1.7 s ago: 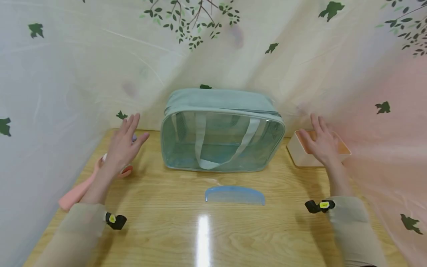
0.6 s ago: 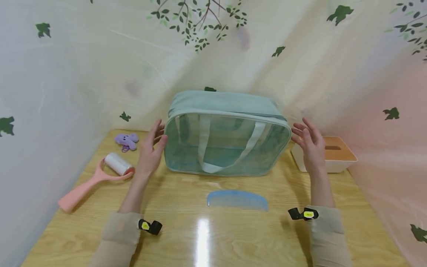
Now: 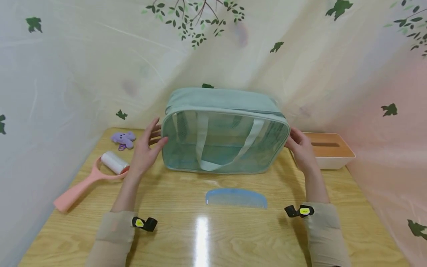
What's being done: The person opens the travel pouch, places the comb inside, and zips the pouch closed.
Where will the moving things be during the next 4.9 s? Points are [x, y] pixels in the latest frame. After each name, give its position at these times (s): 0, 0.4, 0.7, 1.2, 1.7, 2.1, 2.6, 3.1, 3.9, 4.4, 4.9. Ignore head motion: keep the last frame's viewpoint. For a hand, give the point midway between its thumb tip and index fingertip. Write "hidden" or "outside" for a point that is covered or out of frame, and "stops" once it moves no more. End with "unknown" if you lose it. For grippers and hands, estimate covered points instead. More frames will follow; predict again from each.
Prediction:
left hand: [164, 128] [166, 131] [167, 133] [166, 131] [166, 131] [168, 134] [168, 138] stops
right hand: [282, 130] [279, 135] [277, 137] [276, 140] [276, 142] [282, 137] [285, 135] [286, 134] [288, 127] [290, 118] [290, 110]

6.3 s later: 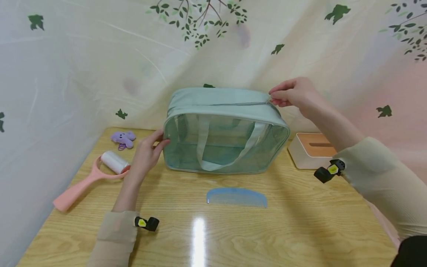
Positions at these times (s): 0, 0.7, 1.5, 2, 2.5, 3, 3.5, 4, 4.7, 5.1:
right hand: [270, 94] [253, 88] [236, 85] [221, 85] [208, 84] [199, 85] [188, 86] [182, 89] [180, 87] [195, 81]

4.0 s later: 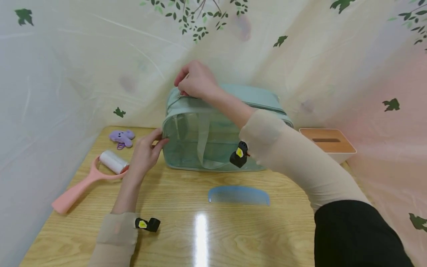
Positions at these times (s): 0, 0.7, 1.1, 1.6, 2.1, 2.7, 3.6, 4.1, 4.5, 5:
right hand: [180, 86] [178, 84] [194, 77] [226, 98] [240, 127] [246, 155] [243, 186] [243, 194] [247, 194] [246, 191]

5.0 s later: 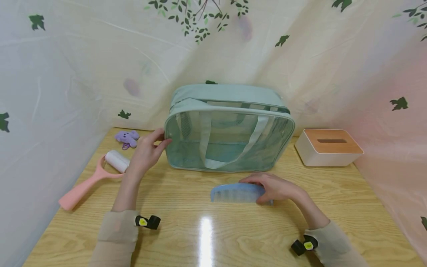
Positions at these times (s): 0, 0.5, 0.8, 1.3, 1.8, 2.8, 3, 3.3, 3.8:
light blue comb: [242, 193] [240, 191] [240, 189] [240, 187] [245, 174] [266, 115] [265, 106] [260, 98] [252, 95]
right hand: [249, 192] [249, 191] [249, 188] [249, 186] [256, 174] [281, 116] [280, 107] [275, 99] [266, 94]

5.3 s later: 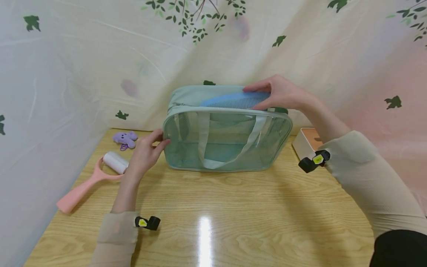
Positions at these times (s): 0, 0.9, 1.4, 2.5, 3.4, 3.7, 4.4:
light blue comb: [238, 101] [237, 103] hidden [223, 154] stops
right hand: [248, 100] [248, 102] [248, 103] [240, 91] [185, 79] [173, 89] [164, 106]

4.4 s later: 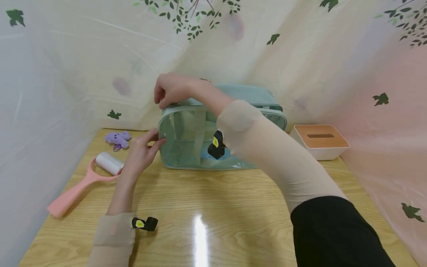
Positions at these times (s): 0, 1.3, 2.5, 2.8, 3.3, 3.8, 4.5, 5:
right hand: [159, 105] [172, 98] [186, 92] [190, 89] [200, 87] [210, 86] [218, 84] [229, 84]

